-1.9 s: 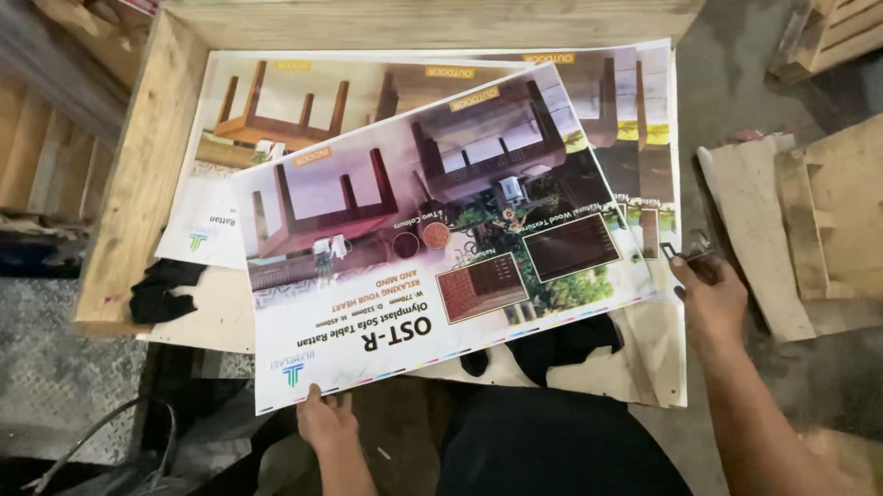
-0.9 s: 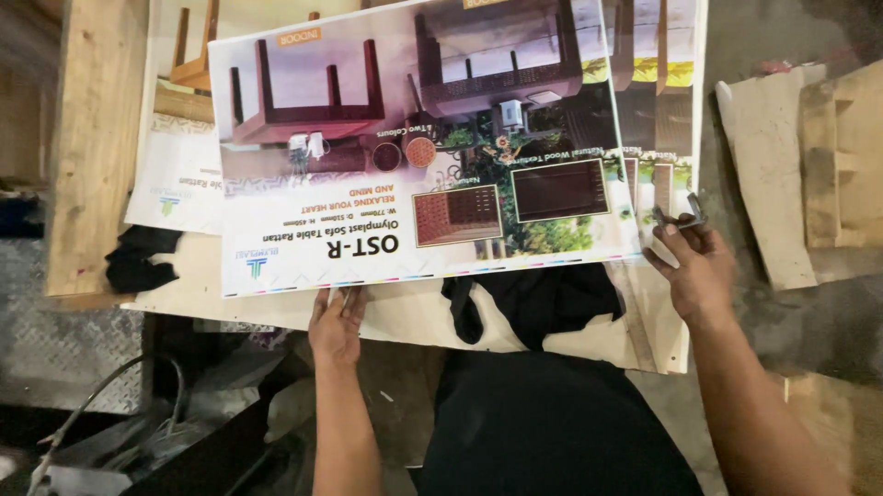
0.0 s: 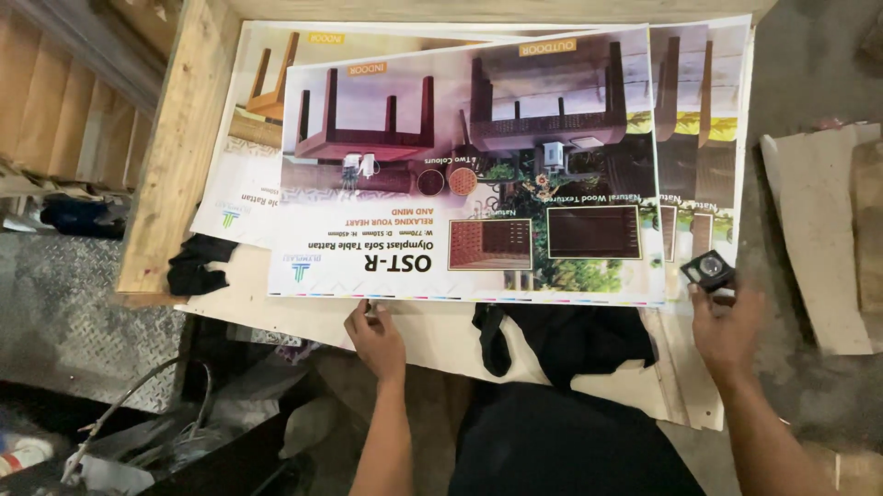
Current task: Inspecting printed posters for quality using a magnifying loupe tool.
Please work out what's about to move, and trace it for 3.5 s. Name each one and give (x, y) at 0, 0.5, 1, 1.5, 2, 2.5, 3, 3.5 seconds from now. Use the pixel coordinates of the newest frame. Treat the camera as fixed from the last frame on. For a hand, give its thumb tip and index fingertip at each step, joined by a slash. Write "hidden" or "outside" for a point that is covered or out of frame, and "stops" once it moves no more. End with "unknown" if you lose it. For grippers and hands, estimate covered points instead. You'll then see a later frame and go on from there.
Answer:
black folding magnifying loupe: (708, 270) (707, 288) (720, 292) (723, 294) (715, 284) (708, 279) (711, 287) (702, 288)
left hand: (380, 306)/(370, 299) (377, 307)/(362, 300) (382, 303)/(366, 295) (384, 304)/(368, 296) (388, 307)/(371, 299) (389, 304)/(373, 294) (384, 297)/(372, 293) (394, 285)/(358, 282)
right hand: (692, 289)/(721, 272) (689, 303)/(719, 296) (701, 309)/(725, 306) (704, 312)/(726, 306) (697, 296)/(732, 282) (693, 294)/(728, 276) (694, 301)/(728, 285) (688, 298)/(721, 282)

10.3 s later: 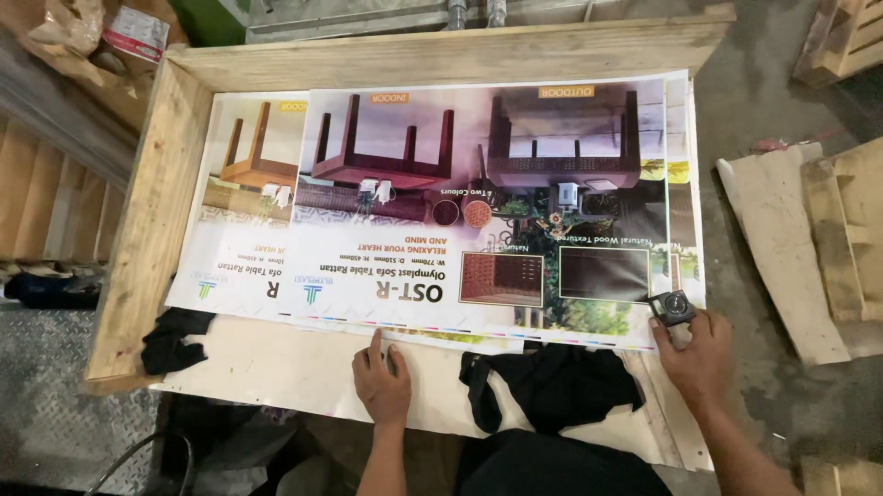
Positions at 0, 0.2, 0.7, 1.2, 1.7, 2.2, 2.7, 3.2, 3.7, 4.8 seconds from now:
right hand: (653, 323)/(686, 314) (654, 327)/(684, 315) (651, 333)/(679, 325) (654, 335)/(683, 334) stops

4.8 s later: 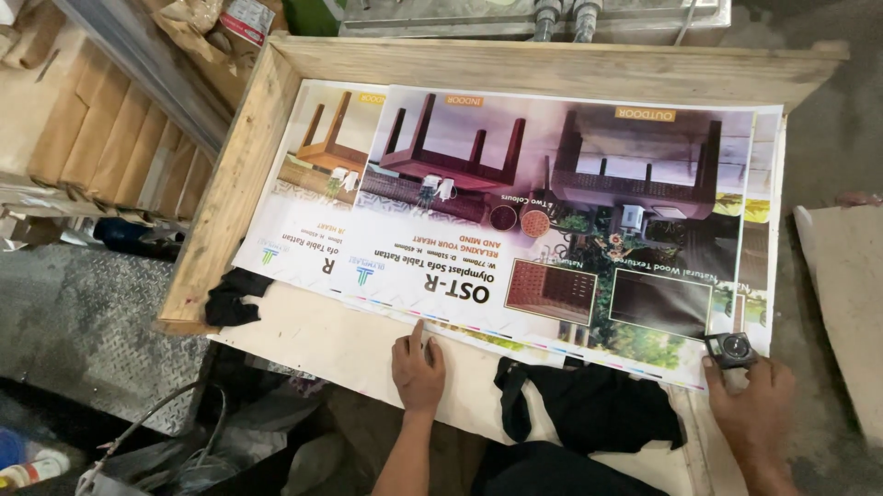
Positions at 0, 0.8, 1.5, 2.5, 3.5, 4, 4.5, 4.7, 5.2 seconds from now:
purple-tinted OST-R furniture poster: (533, 218) (533, 218) (533, 210) (511, 287) (537, 397) (555, 465) outside outside outside
black folding magnifying loupe: (730, 350) (724, 338) (736, 335) (734, 281) (782, 433) outside outside outside outside
left hand: (432, 342)/(420, 323) (431, 342)/(416, 324) (485, 305)/(481, 298) (558, 366)/(538, 340) (647, 313)/(627, 282) (703, 463)/(715, 388) outside outside outside
right hand: (706, 366)/(741, 365) (705, 355)/(739, 350) (720, 349)/(742, 337) (719, 301)/(758, 272) (771, 442)/(836, 403) outside outside outside outside

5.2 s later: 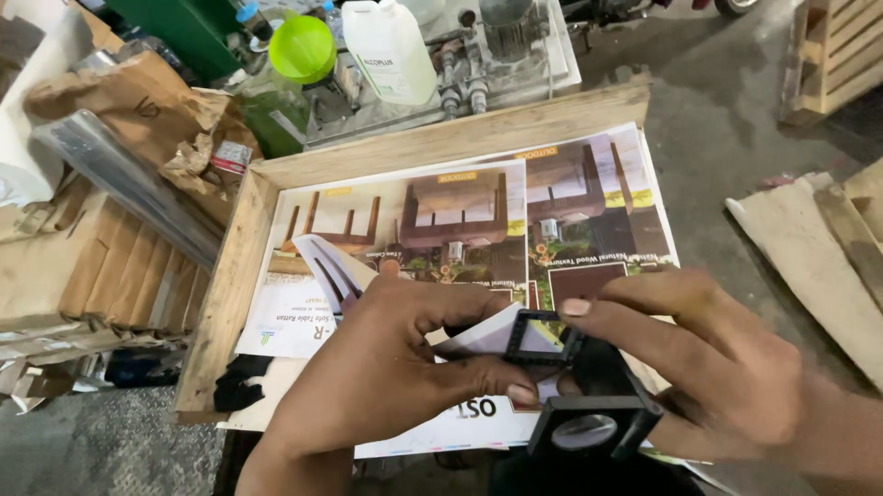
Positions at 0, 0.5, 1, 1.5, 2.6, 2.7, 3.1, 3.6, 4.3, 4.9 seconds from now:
purple-tinted OST-R furniture poster: (462, 417) (473, 297) (474, 288) (471, 288) (466, 288) stops
left hand: (525, 386)/(524, 316) (509, 388)/(520, 339) (511, 374)/(517, 343) (501, 373)/(507, 343) (490, 376)/(493, 339) (488, 376)/(487, 344) (487, 376)/(486, 343) (490, 378)/(481, 349) stops
right hand: (601, 397)/(593, 300) (625, 382)/(628, 314) (629, 383)/(627, 315) (620, 377)/(622, 316) (609, 382)/(621, 321) (608, 381)/(618, 320) (604, 383)/(616, 322) (606, 385)/(614, 325) (600, 385)/(607, 321) (604, 387)/(605, 316)

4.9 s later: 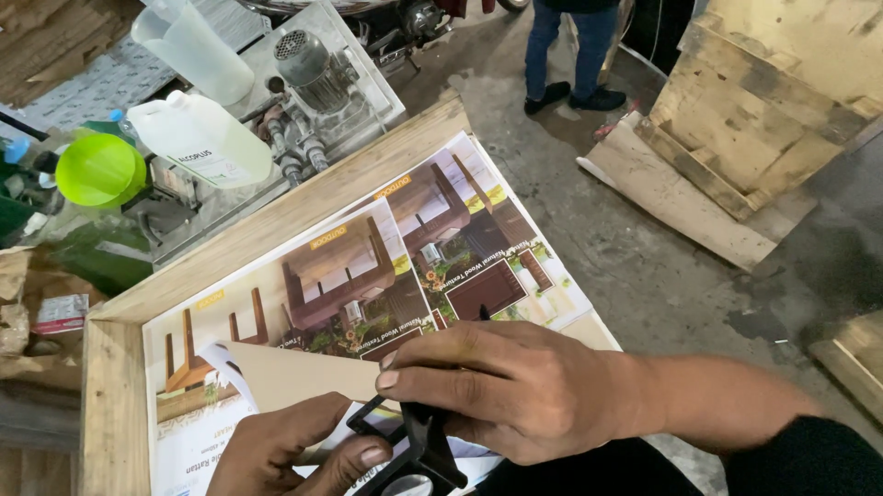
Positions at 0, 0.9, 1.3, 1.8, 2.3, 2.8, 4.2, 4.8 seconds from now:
left hand: (384, 454)/(374, 420) (384, 453)/(378, 417) (376, 454)/(373, 423) (388, 452)/(387, 413) (382, 453)/(376, 426) (393, 449)/(389, 402) (401, 445)/(402, 396) (400, 446)/(398, 404)
right hand: (445, 428)/(395, 376) (448, 424)/(397, 374) (445, 424)/(397, 376) (446, 426)/(396, 379) (451, 422)/(400, 377) (451, 419)/(404, 378) (456, 418)/(411, 375) (457, 419)/(414, 374)

